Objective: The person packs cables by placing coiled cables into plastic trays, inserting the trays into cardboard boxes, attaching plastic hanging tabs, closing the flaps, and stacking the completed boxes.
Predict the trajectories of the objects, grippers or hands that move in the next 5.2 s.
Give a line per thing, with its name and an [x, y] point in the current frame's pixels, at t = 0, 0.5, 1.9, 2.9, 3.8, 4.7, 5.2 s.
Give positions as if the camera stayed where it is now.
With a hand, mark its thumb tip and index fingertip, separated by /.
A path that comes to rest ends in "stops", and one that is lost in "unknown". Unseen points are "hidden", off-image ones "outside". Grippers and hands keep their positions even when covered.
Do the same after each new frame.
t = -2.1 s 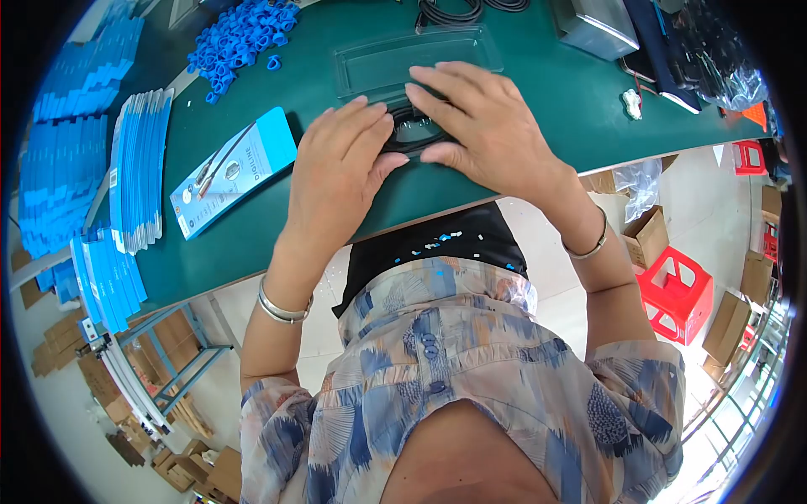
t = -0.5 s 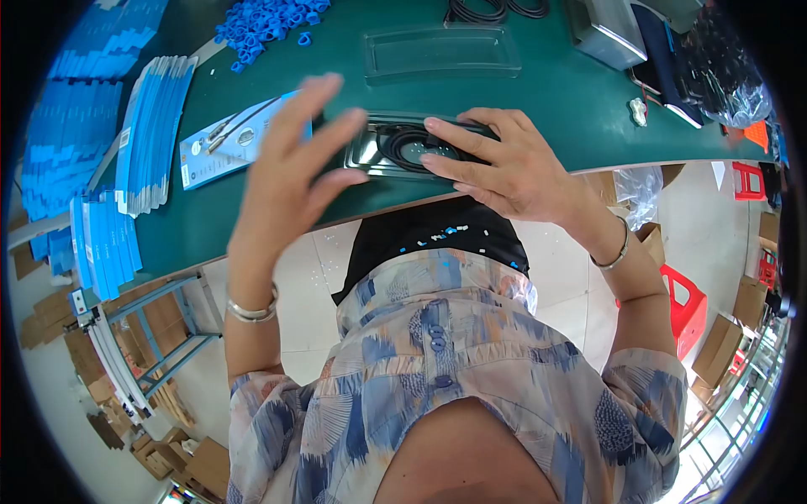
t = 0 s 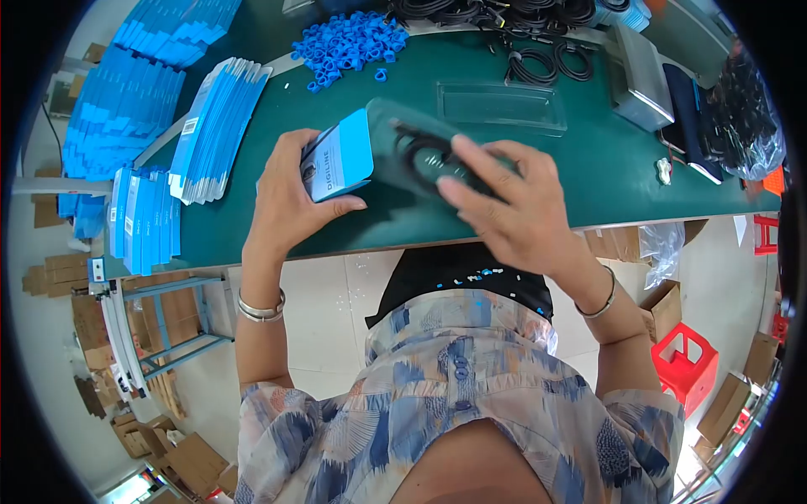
coiled black cable: [431, 160] [447, 190] hidden hidden hidden hidden hidden
clear plastic tray: [431, 157] [445, 184] [389, 190] hidden hidden hidden hidden
blue cardboard cable box: [333, 159] [363, 186] [386, 168] [444, 163] [455, 164] [444, 141] [453, 157]
left hand: [365, 198]/[321, 131] [401, 234]/[384, 151] [394, 255]/[409, 119] [457, 185]/[434, 134] [437, 163]/[426, 147] [450, 191]/[406, 104] [454, 189]/[438, 86]
right hand: [478, 204]/[451, 184] [453, 225]/[431, 199] [398, 208]/[396, 149] [459, 138]/[443, 104] [466, 161]/[510, 68] [486, 148]/[465, 120] [484, 123]/[453, 107]

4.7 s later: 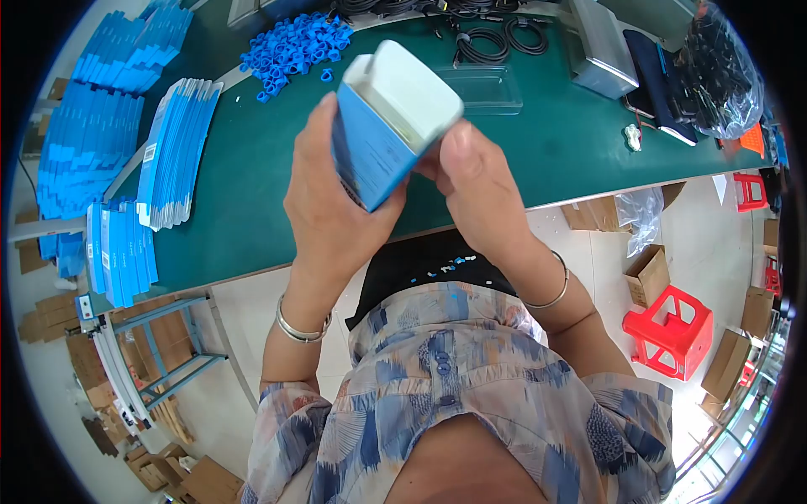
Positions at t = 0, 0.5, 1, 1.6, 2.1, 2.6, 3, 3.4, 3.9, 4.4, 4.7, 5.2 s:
blue cardboard cable box: [385, 136] [397, 150] [381, 159] [379, 170] [361, 155] [251, 164] [308, 232] [127, 222] [117, 250] hidden hidden hidden
blue cardboard cable box: hidden hidden hidden hidden hidden hidden hidden hidden [148, 149] [129, 126] [329, 143] [320, 188]
left hand: [402, 185]/[339, 104] [404, 182]/[371, 80] [406, 166]/[359, 109] [405, 178]/[356, 112] [405, 170]/[336, 88] [208, 137]/[177, 134] [325, 260]/[285, 194] [152, 237]/[107, 230] [116, 201]/[92, 196] [160, 143]/[105, 156] [329, 214]/[274, 146] [310, 137]/[323, 111]
right hand: [424, 138]/[405, 111] [421, 111]/[392, 99] [386, 141]/[373, 112] [389, 134]/[376, 115] [369, 187]/[369, 134] [335, 230]/[319, 169] [332, 197]/[312, 171] [352, 165]/[339, 148] [346, 170]/[331, 158] [342, 176]/[329, 161] [351, 171]/[347, 161] [335, 214]/[339, 199]

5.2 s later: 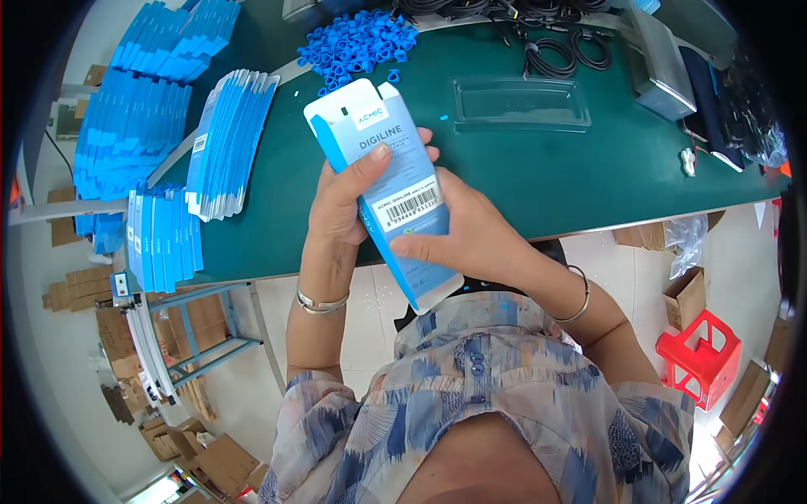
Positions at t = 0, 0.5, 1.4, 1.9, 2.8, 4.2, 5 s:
blue cardboard cable box: [393, 195] [375, 227] [373, 223] [411, 213] [441, 284] [451, 273] [446, 229]
blue plastic hanging tab: [393, 77] [393, 77] [363, 93] [407, 187] hidden [436, 208] hidden
left hand: [388, 144]/[395, 114] [366, 194]/[357, 179] [360, 189]/[352, 184] [441, 229]/[385, 172] [408, 241]/[414, 228] [412, 236]/[407, 213] [462, 260]/[404, 205]
right hand: [407, 223]/[411, 207] [429, 204]/[446, 214] [382, 88]/[387, 86] [433, 183]/[444, 189] [443, 238]/[458, 237] [462, 226]/[458, 199] [457, 187]/[446, 155]

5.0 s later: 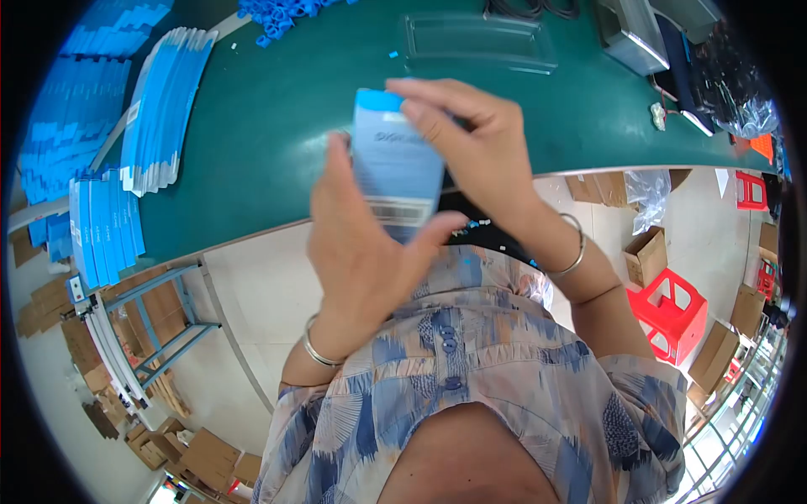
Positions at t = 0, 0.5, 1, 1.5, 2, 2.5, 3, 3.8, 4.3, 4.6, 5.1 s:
blue cardboard cable box: [397, 170] [399, 179] [383, 166] [283, 158] [272, 127] [251, 109] [251, 109] [251, 109] [251, 109] [251, 109] [261, 138]
coiled black cable: [513, 6] [513, 6] [513, 6] [513, 6] outside [434, 42] [389, 79] [472, 48] [479, 52] [469, 49] [480, 47]
left hand: [417, 205]/[346, 140] [421, 206]/[359, 136] [407, 192]/[352, 104] [261, 213]/[209, 175] [257, 167]/[255, 98] outside [342, 23]/[395, 38] [459, 68]/[465, 30] [458, 72]/[463, 39] [326, 81]/[309, 17] [277, 159]/[236, 119]
right hand: [409, 117]/[396, 81] [402, 130]/[380, 101] [414, 153]/[414, 70] [560, 17]/outside outside [468, 19]/outside [399, 113]/[413, 47] [499, 60]/[486, 19] [508, 86]/[484, 35] [511, 79]/[488, 35] [517, 72]/[499, 30]

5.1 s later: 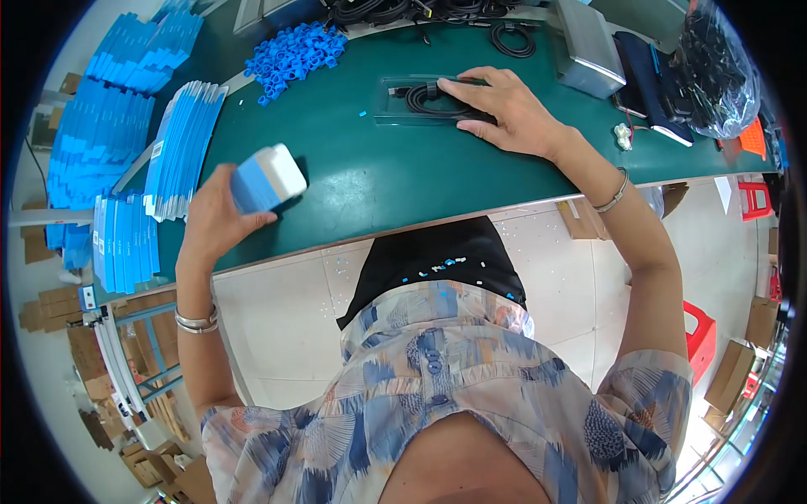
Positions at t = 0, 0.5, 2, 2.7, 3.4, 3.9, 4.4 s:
blue cardboard cable box: [258, 184] [282, 194] [287, 176] [260, 177] [324, 176] [328, 163] [319, 166]
clear plastic tray: [439, 101] [418, 113] [342, 151] [282, 164] hidden hidden hidden
coiled black cable: [435, 100] [421, 112] [328, 154] hidden hidden hidden hidden
left hand: [271, 201]/[240, 167] [323, 206]/[290, 154] [341, 222]/[292, 137] [306, 246]/[287, 132] [322, 194]/[269, 121] [350, 194]/[297, 117] [354, 188]/[307, 133]
right hand: [466, 118]/[445, 82] [456, 140]/[438, 97] [362, 214]/[364, 128] [303, 223]/[287, 174] [364, 123]/[342, 121] [349, 132]/[338, 121] [326, 147]/[316, 119]

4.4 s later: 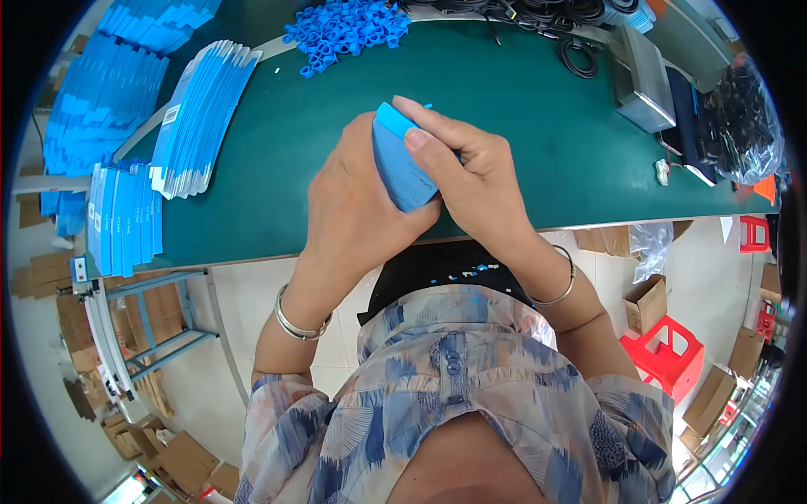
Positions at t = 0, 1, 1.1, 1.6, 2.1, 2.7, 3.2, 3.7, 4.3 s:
blue cardboard cable box: [401, 164] [416, 166] [418, 168] [409, 158] [417, 157] [300, 189] [272, 241] [129, 265] [98, 216]
blue plastic hanging tab: hidden hidden hidden hidden hidden [233, 181] [222, 171] [90, 200] [100, 165]
left hand: [427, 191]/[383, 121] [428, 193]/[396, 126] [428, 195]/[397, 125] [429, 178]/[414, 89] [423, 173]/[404, 110] [296, 231]/[234, 196] [262, 258]/[258, 232] [107, 273]/[125, 272] [79, 208]/[88, 202]
right hand: [414, 143]/[400, 106] [426, 125]/[417, 110] [431, 130]/[420, 116] [434, 148]/[427, 123] [432, 164]/[426, 132] [367, 207]/[372, 182] [321, 294]/[319, 268] [246, 295]/[251, 282] [151, 253]/[178, 238]

